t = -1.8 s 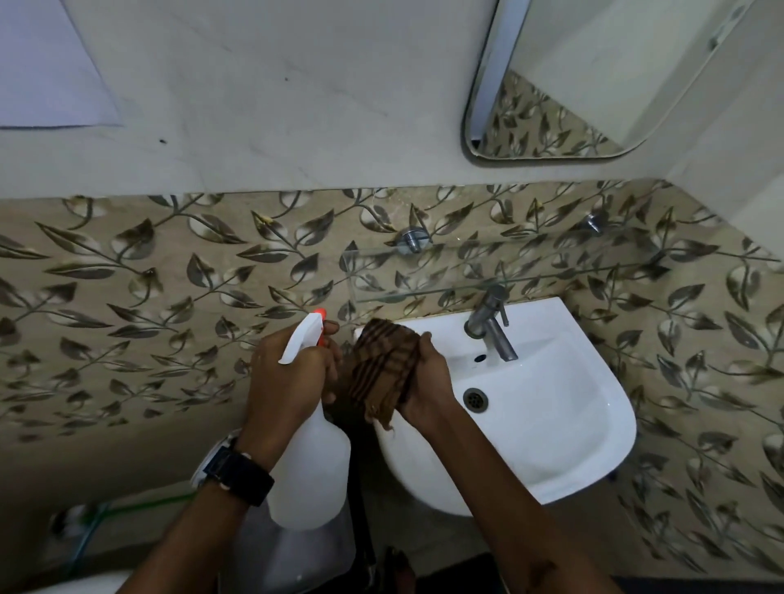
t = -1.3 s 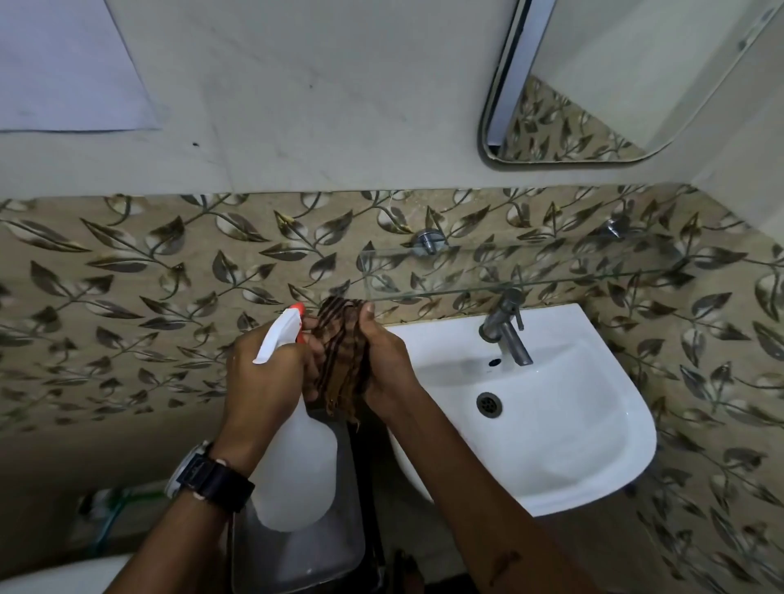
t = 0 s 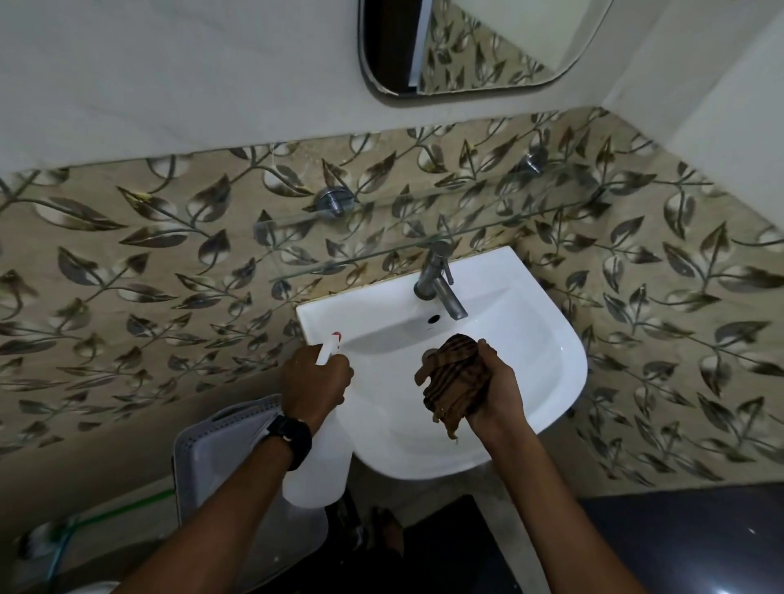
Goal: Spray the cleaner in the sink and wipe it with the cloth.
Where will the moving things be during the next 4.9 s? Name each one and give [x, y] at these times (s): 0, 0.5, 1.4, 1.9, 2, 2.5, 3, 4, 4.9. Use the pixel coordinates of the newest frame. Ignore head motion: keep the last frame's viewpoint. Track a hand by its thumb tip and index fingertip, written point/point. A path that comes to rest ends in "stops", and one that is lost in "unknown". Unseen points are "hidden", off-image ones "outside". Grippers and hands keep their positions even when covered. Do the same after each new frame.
white spray bottle with orange nozzle: [323, 448] [385, 401] [424, 391] [416, 425] [408, 440] [364, 528] [310, 577] [290, 498] [293, 423]
brown striped cloth: [454, 381] [478, 387] [483, 424] [612, 462] [607, 465] [585, 480] [561, 484] [451, 413] [386, 294]
left hand: [342, 348]/[352, 373] [429, 310]/[430, 333] [506, 333]/[502, 343] [491, 361]/[484, 384] [482, 373]/[475, 397] [447, 451]/[439, 479] [379, 474]/[378, 484] [300, 404]/[309, 414] [292, 354]/[300, 345]
right hand: [475, 340]/[454, 352] [503, 348]/[479, 359] [503, 392]/[483, 398] [638, 446]/[643, 443] [636, 451]/[638, 443] [606, 462]/[605, 454] [584, 468]/[587, 464] [462, 395]/[450, 396] [381, 308]/[397, 288]

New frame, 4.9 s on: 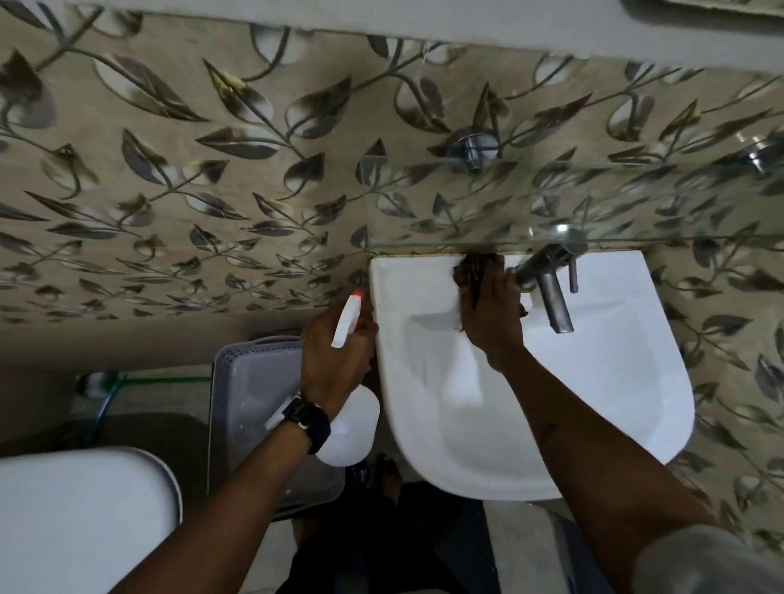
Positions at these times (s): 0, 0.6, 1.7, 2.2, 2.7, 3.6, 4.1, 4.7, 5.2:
white spray bottle with orange nozzle: [348, 414] [331, 419] [340, 456] [352, 499] [354, 552] [422, 573] [432, 559] [469, 550] [498, 529]
brown striped cloth: [475, 272] [471, 269] [379, 310] [391, 357] [449, 452] [462, 497] [561, 476] [587, 464] [630, 445]
left hand: [363, 328]/[377, 325] [337, 337]/[352, 339] [347, 368]/[368, 357] [375, 400]/[381, 398] [393, 451]/[417, 428] [465, 477]/[489, 468] [475, 474]/[495, 457] [506, 469]/[536, 463] [536, 443]/[560, 444]
right hand: [466, 288]/[489, 268] [477, 288]/[491, 266] [382, 331]/[395, 302] [386, 386]/[397, 349] [401, 459]/[410, 419] [456, 526]/[455, 475] [562, 508]/[565, 463] [593, 501]/[602, 457] [630, 471]/[648, 443]

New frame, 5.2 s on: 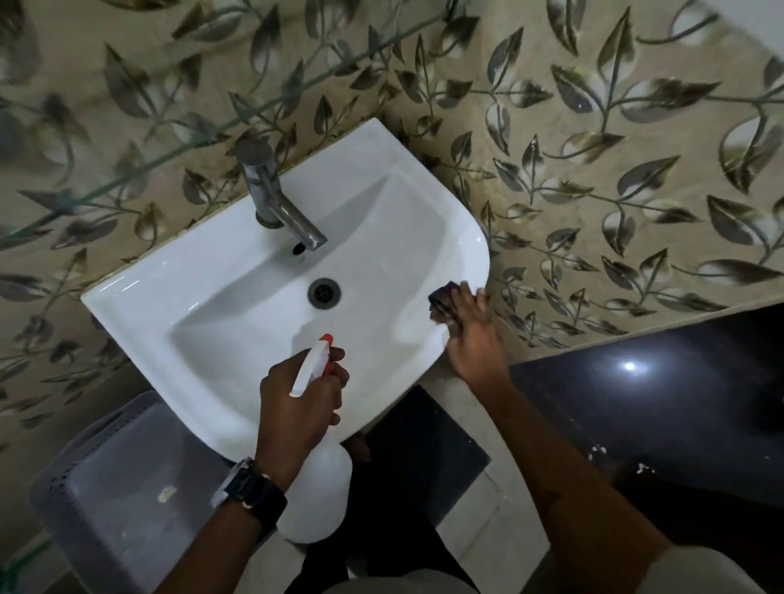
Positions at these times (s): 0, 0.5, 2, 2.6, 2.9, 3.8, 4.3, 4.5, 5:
white spray bottle with orange nozzle: [318, 478] [315, 440] [275, 384] [281, 421] [271, 404] [270, 405] [243, 427] [228, 434] [182, 501]
brown striped cloth: [445, 301] [460, 253] [367, 142] [369, 147] [326, 172] [304, 188] [295, 221] [275, 240] [181, 255]
left hand: [327, 371]/[345, 358] [322, 356]/[336, 321] [279, 310]/[294, 304] [281, 342]/[292, 322] [268, 319]/[286, 310] [270, 312]/[285, 305] [238, 332]/[262, 326] [217, 324]/[244, 320] [159, 399]/[178, 382]
right hand: [454, 323]/[457, 289] [472, 285]/[481, 246] [379, 163]/[378, 132] [364, 149]/[368, 134] [337, 188]/[328, 157] [313, 201]/[302, 176] [296, 242]/[303, 210] [273, 262]/[285, 233] [194, 288]/[200, 251]

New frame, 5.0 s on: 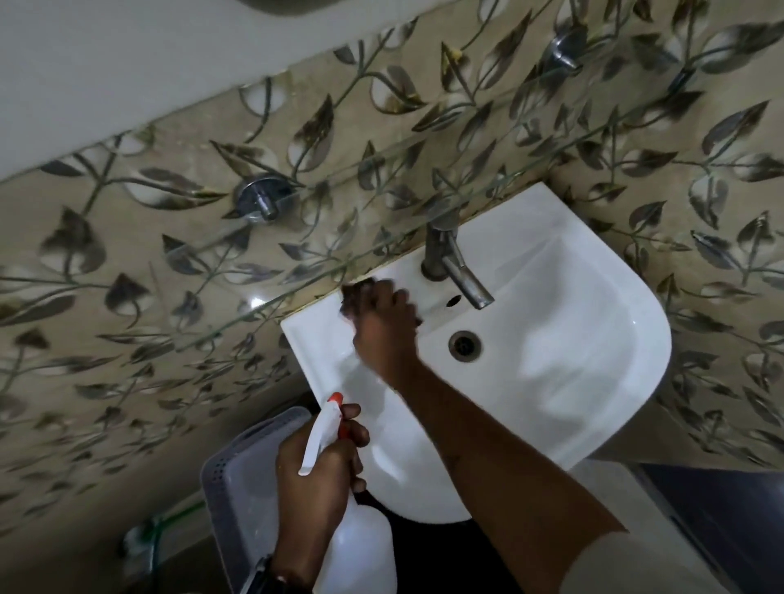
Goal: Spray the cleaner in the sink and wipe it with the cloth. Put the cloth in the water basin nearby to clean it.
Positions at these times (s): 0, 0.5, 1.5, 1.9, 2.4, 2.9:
white spray bottle with orange nozzle: [355, 539] [305, 583] outside [256, 587] [265, 571] [280, 581]
brown striped cloth: [358, 298] [329, 336] [236, 486] [245, 500] [255, 491] [250, 494]
left hand: [343, 431]/[361, 420] [274, 464]/[290, 446] outside [234, 562]/[236, 574] [251, 538]/[245, 564] [291, 546]/[241, 575]
right hand: [363, 329]/[372, 296] [317, 340]/[326, 356] [228, 493]/[229, 480] [263, 511]/[245, 477] [268, 482]/[258, 473] [266, 481]/[255, 473]

